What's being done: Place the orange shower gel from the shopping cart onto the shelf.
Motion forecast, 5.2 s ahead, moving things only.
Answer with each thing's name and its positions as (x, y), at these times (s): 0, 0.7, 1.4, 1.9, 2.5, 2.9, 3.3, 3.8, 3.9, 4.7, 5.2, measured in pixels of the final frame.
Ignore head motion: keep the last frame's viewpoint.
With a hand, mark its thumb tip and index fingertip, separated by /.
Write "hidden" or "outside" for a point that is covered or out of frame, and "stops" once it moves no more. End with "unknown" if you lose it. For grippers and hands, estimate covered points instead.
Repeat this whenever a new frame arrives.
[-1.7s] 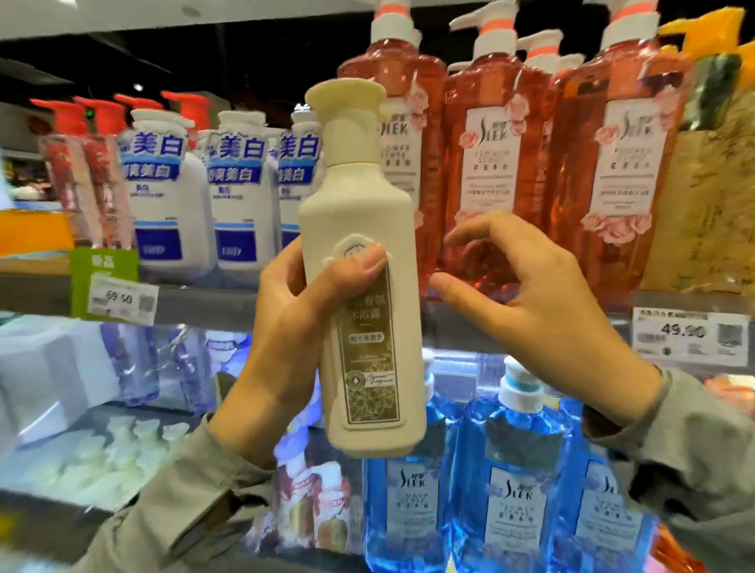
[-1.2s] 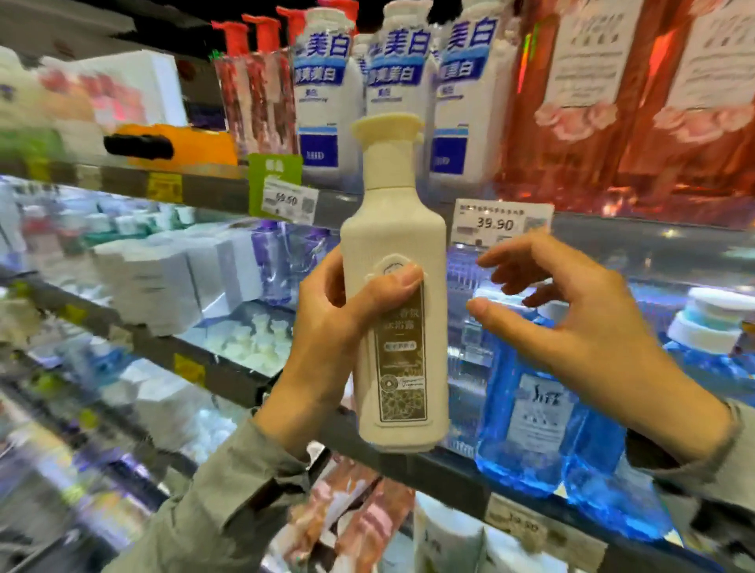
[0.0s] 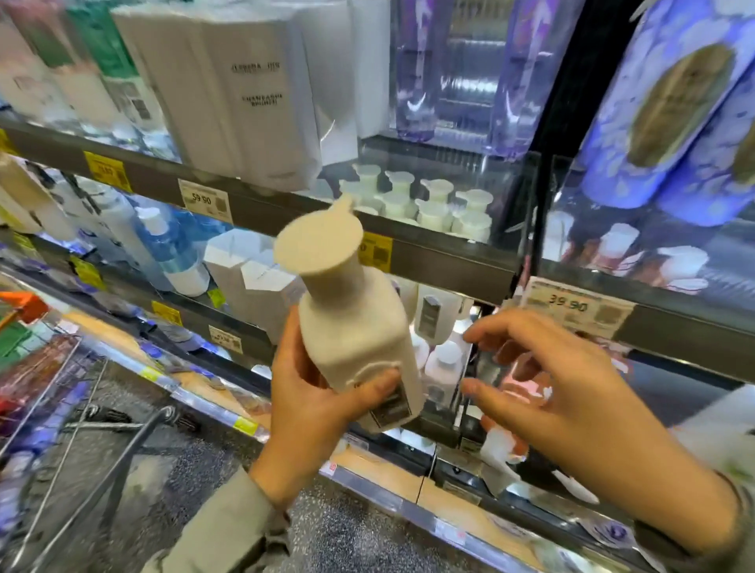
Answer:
white pump bottle with gold label: (357, 331) (352, 322) (358, 313) (344, 287) (335, 278) (331, 293) stops
pink floral shower gel bottle: (514, 408) (514, 408) (514, 408) (514, 408) (514, 408) (514, 408) (514, 408) (514, 408) (514, 408) (532, 394) (542, 396)
pink floral shower gel bottle: (593, 412) (593, 412) (593, 412) (593, 412) (593, 412) (593, 412) (593, 412) (593, 412) (593, 412) (599, 416) (619, 428)
left hand: (405, 380)/(347, 297) (368, 346)/(341, 304) (376, 348)/(328, 309) (361, 328)/(330, 309) (354, 330)/(320, 299) (413, 373)/(425, 344) (479, 403)/(517, 383) (466, 415)/(535, 403) (470, 421)/(539, 407) (506, 469)/(524, 461) (530, 432)/(560, 433)
right hand: (458, 398)/(454, 347) (377, 395)/(378, 373) (373, 386)/(374, 369) (376, 391)/(378, 376) (388, 382)/(390, 367) (438, 399)/(438, 389) (534, 433)/(531, 416) (614, 505)/(571, 448) (608, 514)/(566, 458) (574, 489)/(565, 468) (602, 474)/(602, 449)

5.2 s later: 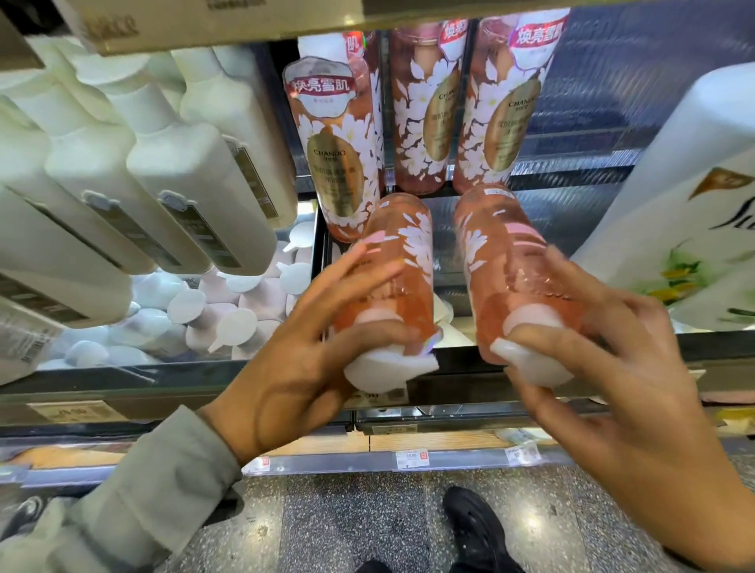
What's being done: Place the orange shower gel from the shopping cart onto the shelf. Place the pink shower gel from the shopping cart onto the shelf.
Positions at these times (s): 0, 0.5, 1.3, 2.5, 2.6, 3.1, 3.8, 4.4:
pink floral shower gel bottle: (389, 281) (361, 225) (397, 208) (406, 203) (407, 200) (419, 162) (417, 135) (419, 127)
pink floral shower gel bottle: (517, 278) (509, 246) (498, 203) (510, 216) (513, 213) (512, 163) (506, 138) (504, 131)
left hand: (386, 349)/(425, 331) (358, 178)/(355, 101) (430, 211)/(366, 137) (419, 277)/(375, 227) (424, 273)/(379, 227) (429, 234)/(382, 203) (433, 205)/(403, 219) (433, 204)/(413, 215)

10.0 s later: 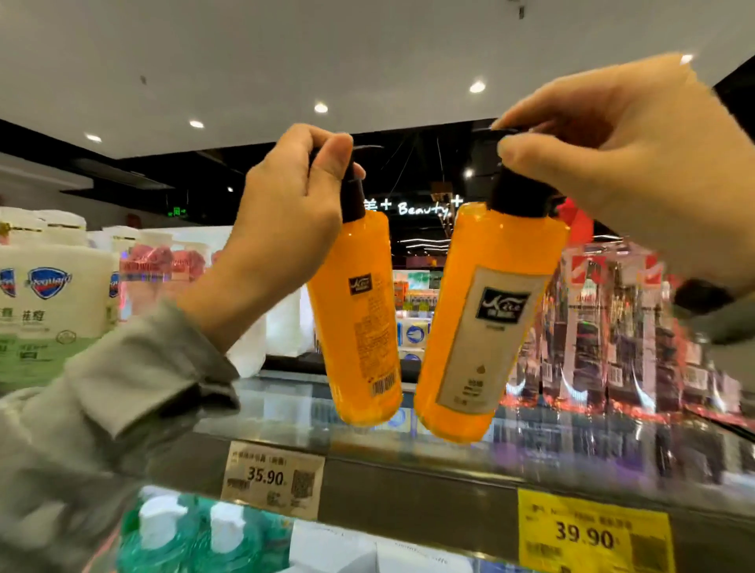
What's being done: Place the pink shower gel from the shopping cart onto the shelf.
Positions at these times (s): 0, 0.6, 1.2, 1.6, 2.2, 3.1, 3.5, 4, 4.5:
orange shower gel bottle with black pump: (356, 307) (376, 318) (379, 322) (374, 321) (370, 322) (349, 314) (325, 310) (302, 308) (300, 308)
orange shower gel bottle with black pump: (486, 313) (453, 331) (453, 332) (456, 334) (456, 331) (459, 322) (440, 321) (412, 321) (395, 318)
left hand: (346, 133)/(356, 154) (376, 170)/(388, 170) (393, 260)/(387, 234) (371, 311)/(388, 258) (391, 314)/(383, 261) (369, 315)/(356, 260) (347, 311)/(330, 267) (324, 309)/(305, 271) (324, 306)/(303, 275)
right hand: (499, 138)/(481, 127) (436, 177)/(431, 150) (437, 272)/(466, 201) (443, 277)/(473, 199) (444, 277)/(475, 197) (439, 290)/(466, 209) unknown

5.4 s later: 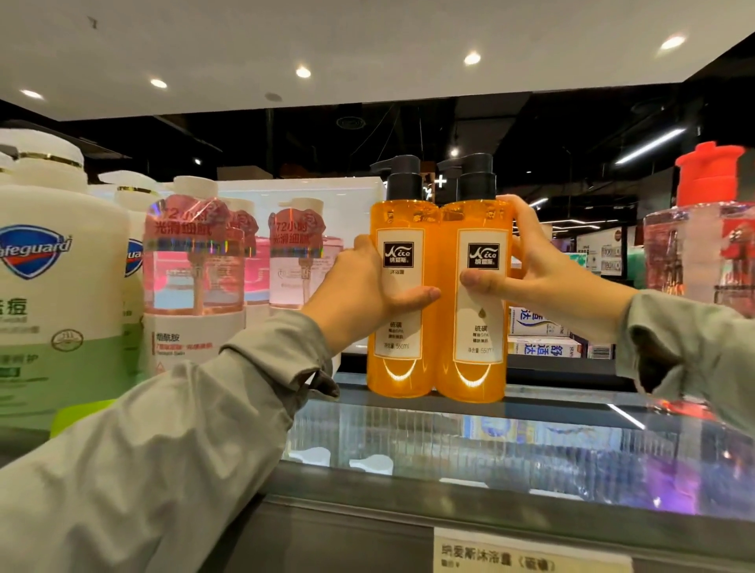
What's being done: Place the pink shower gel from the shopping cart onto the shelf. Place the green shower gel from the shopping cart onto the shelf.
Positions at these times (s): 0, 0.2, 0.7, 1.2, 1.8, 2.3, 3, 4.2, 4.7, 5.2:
orange shower gel bottle with black pump: (402, 291) (403, 293) (403, 292) (436, 298) (436, 298) hidden hidden hidden hidden hidden
orange shower gel bottle with black pump: (474, 291) (473, 292) (473, 293) (507, 297) (507, 297) hidden hidden hidden hidden hidden
left hand: (435, 286)/(387, 240) (441, 285)/(390, 243) (444, 294)/(386, 251) (450, 322)/(424, 301) unknown
right hand: (467, 278)/(478, 197) (464, 277)/(484, 197) (460, 281)/(504, 197) (527, 339)/(505, 314) unknown

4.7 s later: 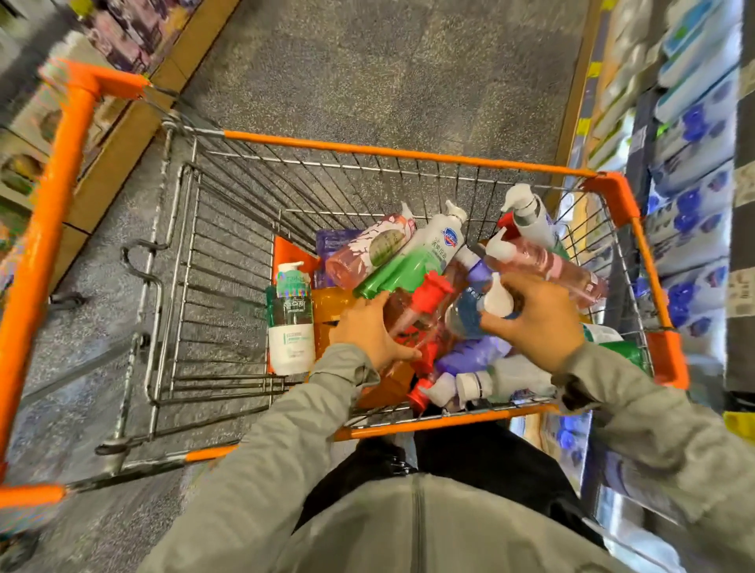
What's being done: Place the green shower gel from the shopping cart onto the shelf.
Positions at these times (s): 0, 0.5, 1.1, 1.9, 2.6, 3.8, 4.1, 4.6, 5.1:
clear pink bottle with red pump: (409, 321) (435, 316) outside hidden outside outside outside outside outside
blue bottle with white pump: (474, 312) (518, 359) outside hidden outside outside outside outside outside
left hand: (424, 356)/(386, 289) (462, 363)/(432, 278) outside/(676, 523) unknown
right hand: (478, 316)/(487, 296) (523, 364)/(558, 363) outside unknown

